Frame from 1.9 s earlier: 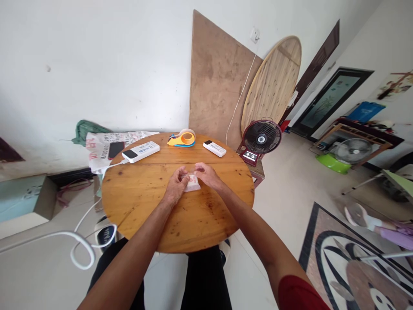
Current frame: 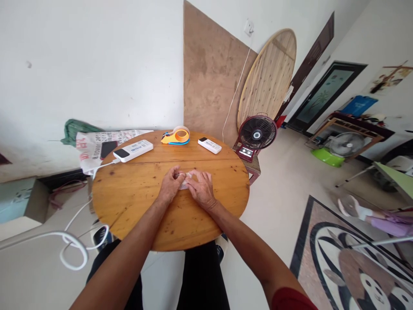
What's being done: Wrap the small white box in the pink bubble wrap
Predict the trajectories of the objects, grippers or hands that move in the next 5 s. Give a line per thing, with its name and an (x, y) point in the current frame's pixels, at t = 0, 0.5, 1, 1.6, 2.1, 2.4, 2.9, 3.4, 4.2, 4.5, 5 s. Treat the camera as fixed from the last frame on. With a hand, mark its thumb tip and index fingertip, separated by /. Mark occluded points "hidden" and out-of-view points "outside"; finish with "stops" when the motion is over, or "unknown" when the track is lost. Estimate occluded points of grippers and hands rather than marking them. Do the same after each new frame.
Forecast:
left hand: (186, 174)/(181, 166) (186, 175)/(181, 166) (185, 175)/(181, 166) (186, 176)/(181, 166) (186, 176)/(181, 166) (185, 176)/(181, 166) (185, 176)/(181, 166) (186, 175)/(181, 167) (174, 171)/(172, 166) stops
right hand: (187, 184)/(184, 179) (186, 185)/(184, 176) (186, 186)/(187, 171) (186, 186)/(185, 176) (186, 186)/(185, 174) (186, 185)/(185, 176) (186, 186)/(185, 173) (186, 185)/(185, 174) (191, 184)/(189, 173) stops

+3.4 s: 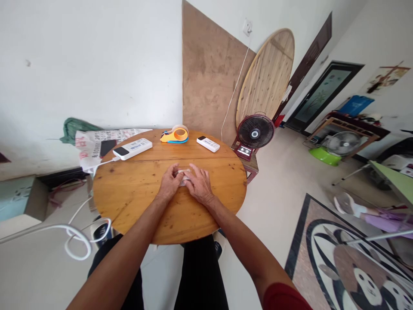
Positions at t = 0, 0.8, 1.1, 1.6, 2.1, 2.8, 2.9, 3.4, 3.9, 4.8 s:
left hand: (184, 172)/(180, 164) (173, 168)/(171, 164) (172, 169)/(170, 164) (172, 170)/(170, 165) (174, 170)/(171, 165) (182, 172)/(182, 166) (182, 172)/(180, 165) (177, 171)/(176, 166) (181, 173)/(176, 166) (185, 173)/(177, 160)
right hand: (185, 181)/(183, 171) (189, 180)/(187, 170) (189, 180)/(188, 170) (192, 178)/(188, 170) (193, 177)/(189, 170) (192, 177)/(188, 169) (192, 177)/(189, 169) (193, 177)/(189, 169) (196, 171)/(193, 167) (187, 162)/(187, 157)

